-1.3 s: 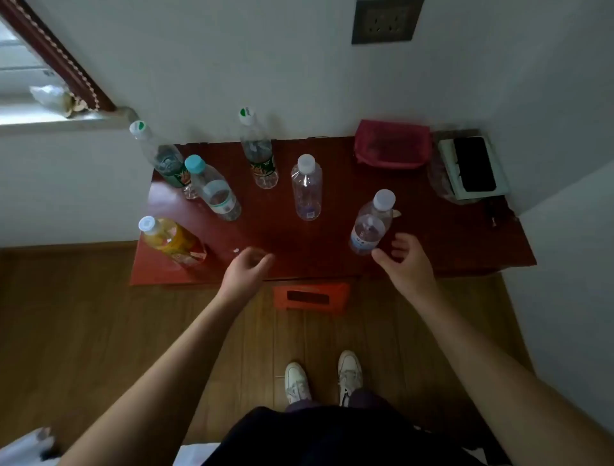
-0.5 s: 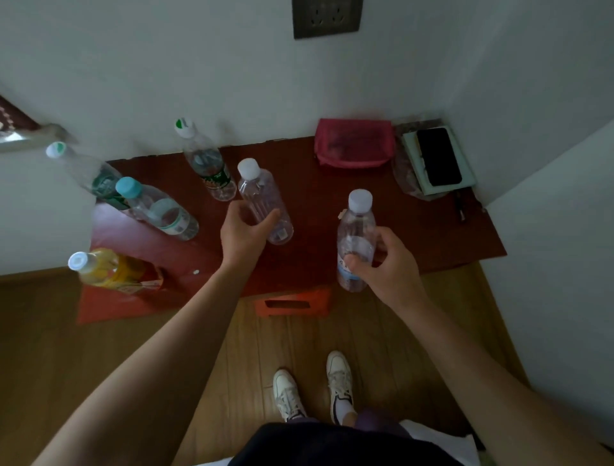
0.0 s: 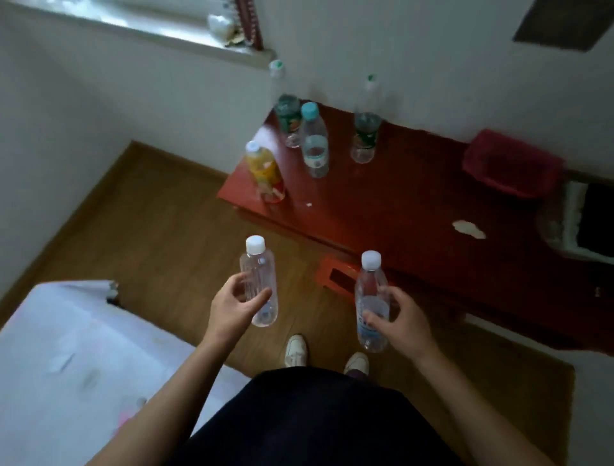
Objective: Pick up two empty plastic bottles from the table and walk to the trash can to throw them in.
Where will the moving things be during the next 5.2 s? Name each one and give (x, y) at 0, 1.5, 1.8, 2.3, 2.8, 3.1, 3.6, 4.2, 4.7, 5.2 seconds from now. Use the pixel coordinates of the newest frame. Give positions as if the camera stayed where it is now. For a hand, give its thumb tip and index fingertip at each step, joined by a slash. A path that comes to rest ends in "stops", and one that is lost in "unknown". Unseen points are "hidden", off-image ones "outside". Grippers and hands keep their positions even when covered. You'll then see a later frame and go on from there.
clear ribbed bottle with white cap: (259, 283) outside outside outside outside outside outside outside outside outside
clear bottle with blue label and white cap: (372, 303) (44, 174) outside outside outside outside outside outside outside outside
left hand: (272, 292)/(256, 278) outside outside outside outside outside outside outside outside outside
right hand: (364, 313)/(373, 290) (25, 180)/(45, 171) outside outside outside outside outside outside outside outside

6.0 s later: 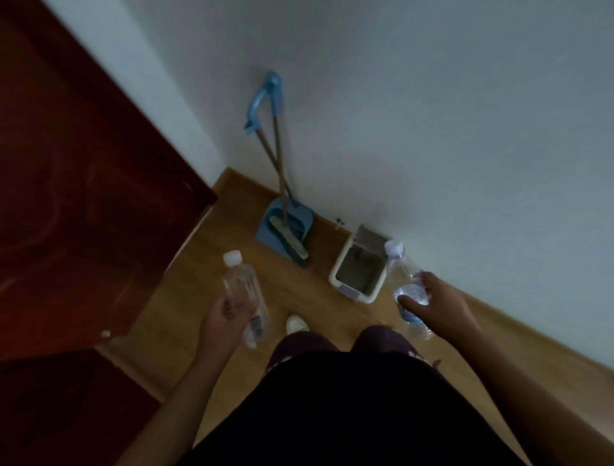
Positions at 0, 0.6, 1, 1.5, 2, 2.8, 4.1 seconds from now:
clear ribbed bottle with white cap: (246, 300) (261, 294) (276, 264) (310, 246) (318, 266) (332, 252) (358, 263)
clear bottle with blue label and white cap: (408, 290) (401, 349) (386, 337) (375, 299) (371, 287) (368, 262) hidden
left hand: (254, 304)/(246, 301) (269, 304)/(259, 286) (282, 274)/(276, 259) (313, 253)/(309, 238) (323, 271)/(317, 263) (336, 260)/(331, 249) (361, 271)/(357, 259)
right hand: (398, 298)/(412, 281) (387, 354)/(404, 347) (375, 336)/(393, 336) (366, 297)/(378, 299) (366, 287)/(373, 288) (360, 268)/(371, 265) (368, 304)/(372, 304)

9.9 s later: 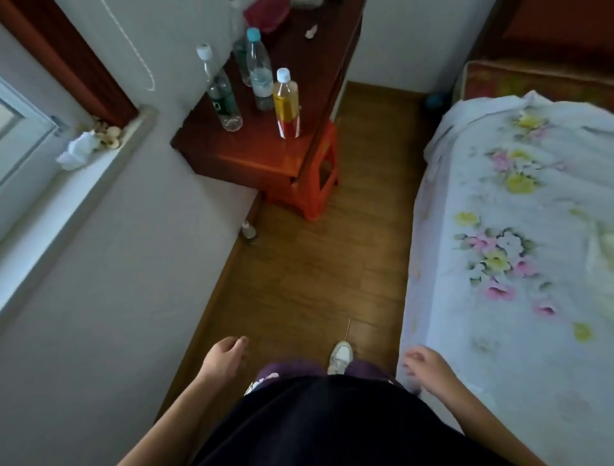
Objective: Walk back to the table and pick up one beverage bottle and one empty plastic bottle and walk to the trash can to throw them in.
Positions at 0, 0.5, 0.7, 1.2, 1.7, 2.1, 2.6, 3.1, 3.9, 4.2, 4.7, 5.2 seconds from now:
beverage bottle with yellow and red label: (286, 106) (286, 106) (286, 106) (286, 106) (286, 106) (286, 106) (275, 110) (331, 185) (463, 319) (447, 375) (497, 465) outside
clear bottle with teal cap: (259, 71) (259, 71) (259, 71) (259, 71) (259, 71) (259, 71) (259, 71) (256, 83) (332, 217) (305, 266) outside outside
left hand: (245, 340)/(248, 353) (278, 223)/(279, 232) (315, 181)/(314, 191) (333, 138)/(335, 146) (282, 132)/(286, 140) (305, 98)/(272, 106) (287, 95)/(274, 107) (332, 168)/(327, 184) (454, 303)/(463, 326) (436, 362)/(452, 395) (475, 459)/outside outside
right hand: (403, 359)/(401, 362) (399, 232)/(398, 235) (422, 226)/(420, 231) (427, 148)/(426, 151) (336, 89)/(334, 94) (297, 58)/(294, 63) (276, 70)/(267, 69) (265, 90)/(254, 84) (348, 222)/(328, 221) (321, 270)/(298, 272) outside outside

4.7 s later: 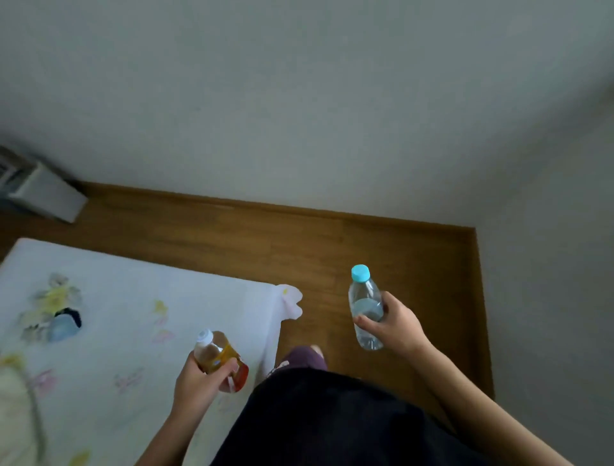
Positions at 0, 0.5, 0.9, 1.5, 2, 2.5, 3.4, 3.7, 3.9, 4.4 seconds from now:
beverage bottle with yellow and red label: (221, 360) (251, 229) (239, 168) (180, 213) (91, 202) (14, 206) outside outside outside outside
clear bottle with teal cap: (366, 308) (376, 214) (351, 151) (215, 129) (181, 135) (86, 136) outside outside outside outside
left hand: (238, 365)/(221, 357) (265, 229)/(252, 223) (252, 162)/(234, 164) (186, 202)/(182, 211) (97, 190)/(87, 202) (16, 193)/(17, 206) outside outside outside outside
right hand: (354, 319)/(368, 302) (362, 213)/(375, 205) (342, 146)/(351, 141) (204, 120)/(205, 118) (163, 128)/(168, 125) (57, 126)/(65, 125) outside outside outside outside

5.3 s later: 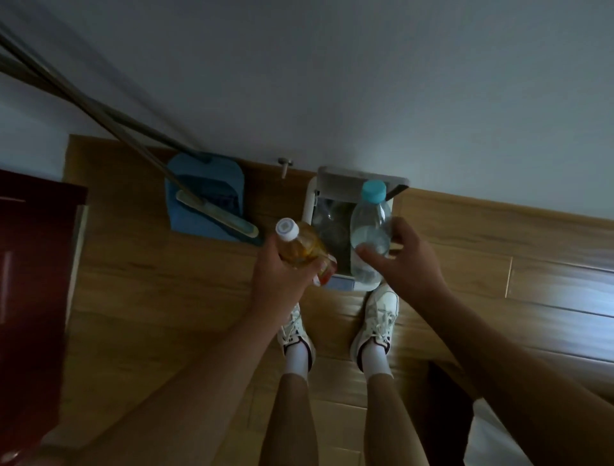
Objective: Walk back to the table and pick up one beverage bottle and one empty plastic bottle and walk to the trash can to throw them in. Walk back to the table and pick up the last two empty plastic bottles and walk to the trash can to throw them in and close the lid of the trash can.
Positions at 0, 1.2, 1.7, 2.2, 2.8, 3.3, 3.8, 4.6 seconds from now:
beverage bottle with yellow and red label: (305, 250) hidden (333, 244) (333, 244) hidden hidden hidden hidden
clear bottle with teal cap: (370, 233) (339, 237) (339, 237) (339, 237) hidden hidden hidden hidden
left hand: (328, 263)/(297, 233) (285, 270)/(283, 271) (291, 286)/(292, 288) (441, 287)/(436, 299) outside outside outside outside
right hand: (359, 248)/(376, 228) (355, 258)/(362, 250) (432, 285)/(426, 283) outside outside outside outside outside

